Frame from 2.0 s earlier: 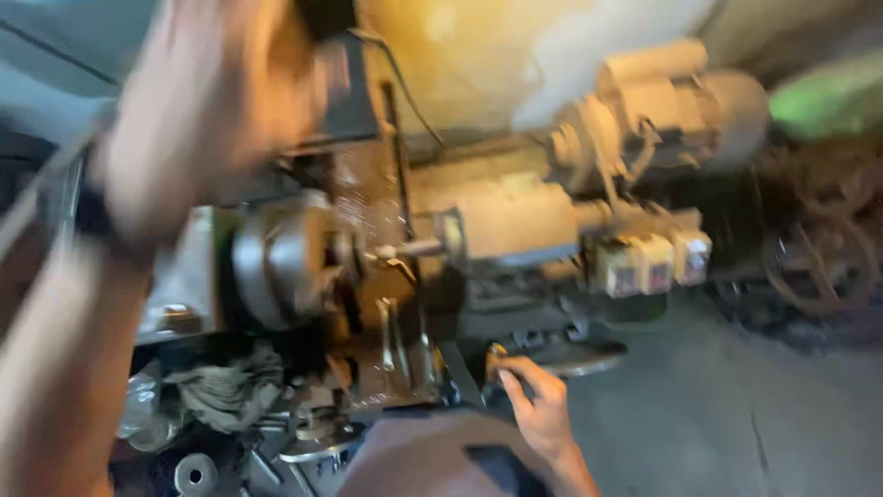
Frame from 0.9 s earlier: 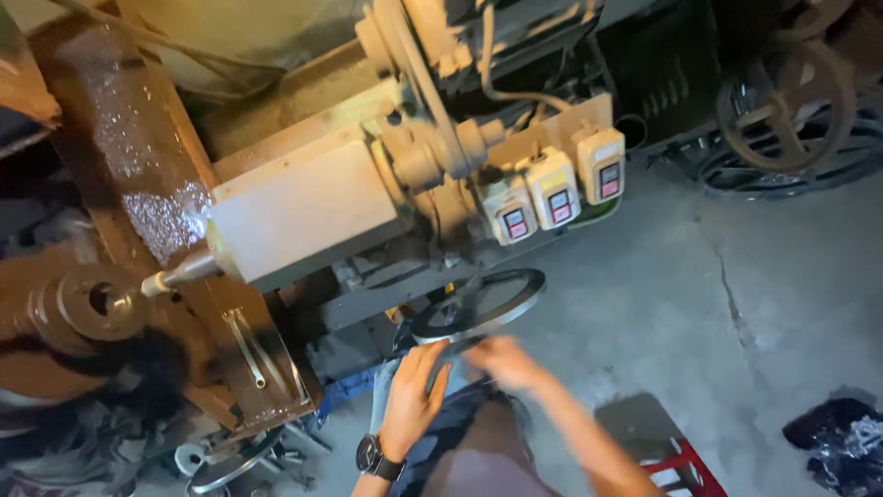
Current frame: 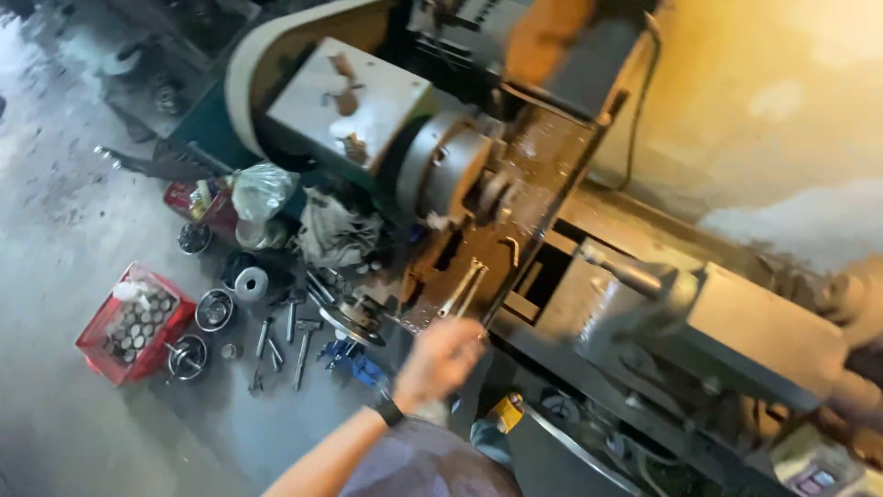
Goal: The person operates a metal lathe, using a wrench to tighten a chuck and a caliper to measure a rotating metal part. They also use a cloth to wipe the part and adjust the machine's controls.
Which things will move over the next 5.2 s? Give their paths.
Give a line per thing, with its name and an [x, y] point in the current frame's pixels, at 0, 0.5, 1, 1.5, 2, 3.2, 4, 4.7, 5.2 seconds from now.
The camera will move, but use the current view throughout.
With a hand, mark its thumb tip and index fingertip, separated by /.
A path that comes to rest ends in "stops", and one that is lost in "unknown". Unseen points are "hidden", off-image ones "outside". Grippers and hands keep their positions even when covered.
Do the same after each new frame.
steel pin with roller bearing: [350, 141] [365, 148] [458, 312] [513, 268] [503, 245] [500, 246] [512, 239] [513, 236] hidden
round lathe chuck with mounted part: [444, 168] [444, 168] [444, 168] [452, 184] [442, 193] [444, 193] [437, 190] stops
left hand: [474, 346]/[478, 334] [357, 161]/[344, 134] [414, 318]/[451, 278] [451, 171]/[464, 133] [443, 165]/[453, 143] [453, 183]/[470, 171] [495, 248]/[517, 240] [497, 252]/[511, 234] [498, 252]/[509, 235]

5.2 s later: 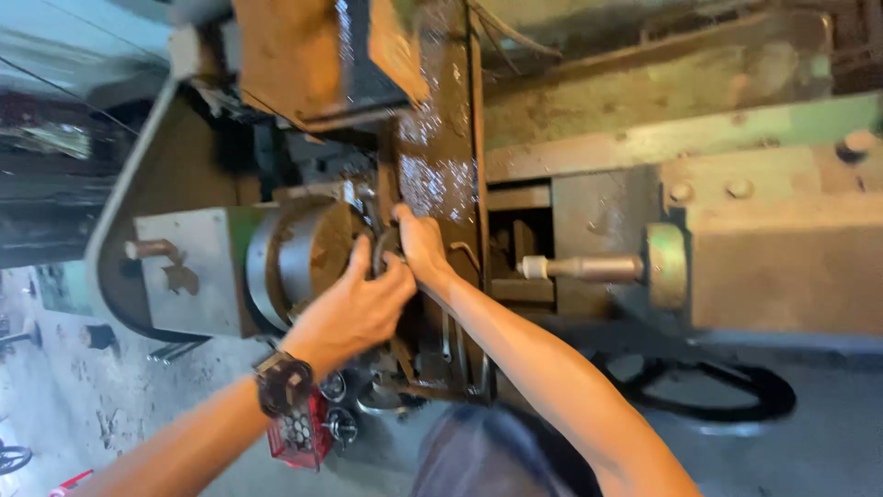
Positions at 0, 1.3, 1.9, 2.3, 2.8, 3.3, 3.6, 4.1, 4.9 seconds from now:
round lathe chuck with mounted part: [304, 260] [324, 251] [315, 255] [291, 254] stops
long steel wrench: hidden [487, 334] [479, 336] [448, 384] [425, 332] [424, 340] [420, 333] [416, 328] [406, 345]
left hand: [385, 306]/[388, 274] [295, 207]/[274, 188] [299, 201]/[279, 183] [336, 234]/[307, 195] [478, 183]/[485, 177] [481, 185]/[486, 176] [481, 181]/[486, 172] [475, 187]/[482, 176] [477, 202]/[471, 181]
right hand: [398, 208]/[391, 235] [473, 380]/[501, 351] [484, 334]/[497, 321] [459, 401]/[453, 396] [415, 330]/[411, 315] [416, 340]/[412, 325] [416, 332]/[410, 321] [415, 332]/[407, 324] [429, 365]/[405, 366]

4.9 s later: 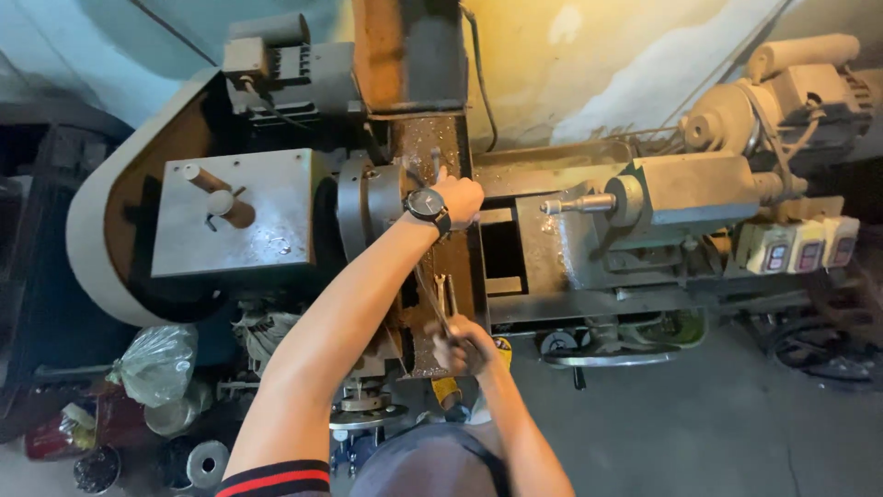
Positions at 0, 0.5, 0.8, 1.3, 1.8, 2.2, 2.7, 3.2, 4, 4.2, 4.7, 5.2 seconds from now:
large spoked handwheel: [607, 355] [607, 355] [607, 355] [607, 355] [607, 355] [607, 355] [607, 355] [627, 359] [619, 354] [618, 352] [617, 348] [606, 353]
steel pin with roller bearing: hidden hidden [388, 240] [236, 254] [253, 239] stops
long steel wrench: [437, 311] [477, 302] [464, 299] [467, 316] stops
crumpled gray rag: [269, 342] [269, 342] [269, 342] [269, 341] [269, 340] [259, 335] hidden hidden [294, 334] stops
left hand: [473, 218]/[466, 205] [476, 215]/[470, 200] [379, 241]/[378, 212] [239, 263]/[195, 246] [280, 351]/[241, 335] [270, 350]/[252, 342] [335, 365]/[346, 349] [661, 362]/[667, 343] [625, 347]/[622, 331] [616, 347]/[612, 332] [607, 354]/[604, 340] [594, 344]/[592, 332]
right hand: [455, 330]/[433, 334] [478, 340]/[483, 316] [465, 331]/[477, 313] [432, 355]/[427, 337] [302, 338]/[288, 319] [291, 327]/[297, 317] [509, 339]/[511, 332] [714, 280]/[768, 268] [675, 273]/[683, 266] [652, 266]/[659, 256] [638, 248]/[640, 247] [694, 313]/[690, 306]

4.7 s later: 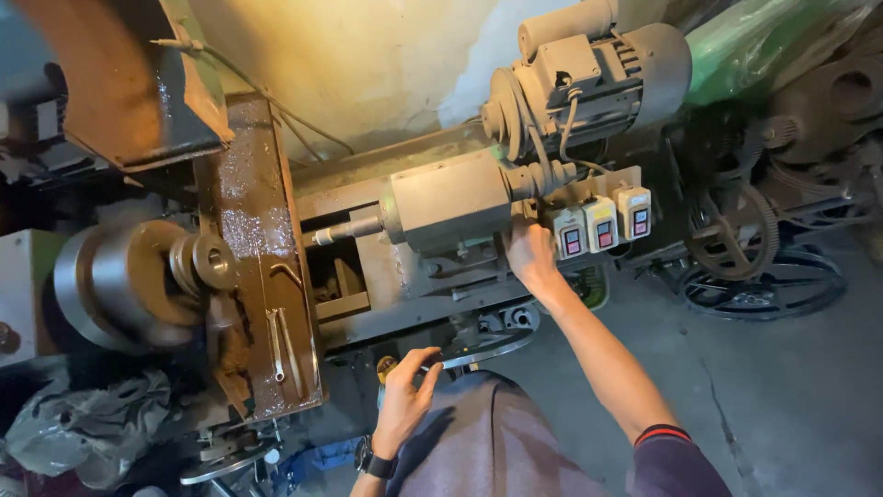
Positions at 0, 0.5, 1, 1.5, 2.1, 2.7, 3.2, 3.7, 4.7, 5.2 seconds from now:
thin hand file: hidden [539, 306] [444, 367] [408, 361] [418, 276] [403, 258] [326, 304] [316, 298] [279, 287] [280, 292]
left hand: [439, 366]/[437, 352] [423, 359]/[423, 346] [428, 350]/[435, 340] [382, 366]/[387, 348] [333, 407]/[341, 394] [318, 402]/[327, 391] [246, 377]/[238, 367] [195, 374]/[186, 366] [29, 327]/outside [34, 326]/outside
right hand: [507, 230]/[512, 228] [552, 297]/[551, 288] [461, 359]/[448, 353] [418, 370]/[411, 368] [415, 289]/[419, 277] [400, 267]/[402, 254] [340, 309]/[332, 309] [333, 306]/[323, 299] [275, 299]/[254, 273] [284, 300]/[258, 284]

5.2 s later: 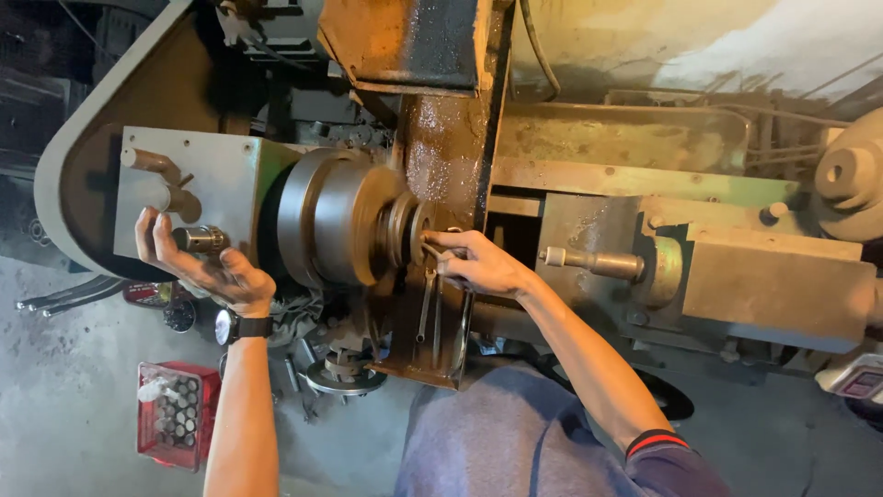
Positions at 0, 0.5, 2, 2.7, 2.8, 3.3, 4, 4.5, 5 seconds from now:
left hand: [227, 252]/[161, 213] [229, 248]/[166, 211] [231, 232]/[170, 206] [233, 230]/[173, 205] stops

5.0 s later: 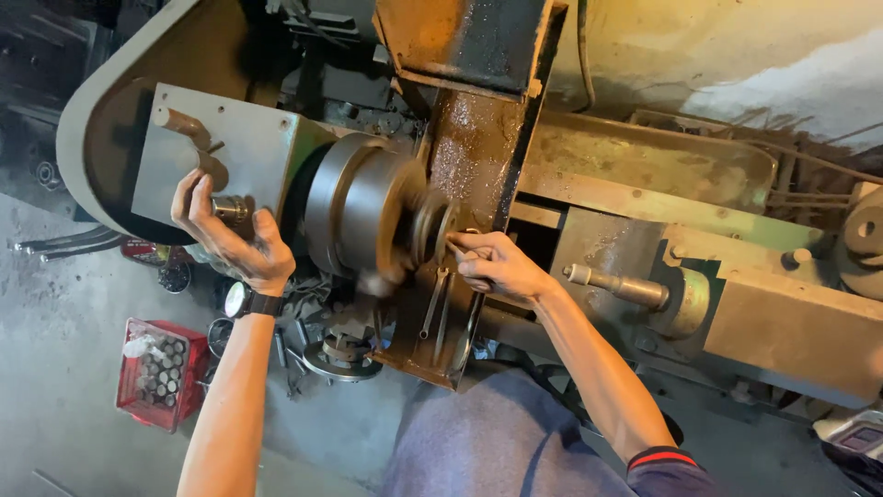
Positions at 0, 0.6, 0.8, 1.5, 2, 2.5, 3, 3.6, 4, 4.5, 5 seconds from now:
thin hand file: [459, 253] [462, 253] [461, 254] [462, 256] [460, 256] [463, 256] [463, 256] [461, 253] [461, 252] [484, 276] [488, 277]
right hand: [461, 268]/[441, 236] [458, 270]/[438, 241] [461, 271]/[440, 238] [465, 275]/[443, 243] [464, 275]/[442, 244] [464, 276]/[443, 241] [466, 276]/[443, 241] [460, 271]/[441, 236] [463, 273]/[441, 241] [516, 292]/[484, 277] [506, 293]/[493, 283]

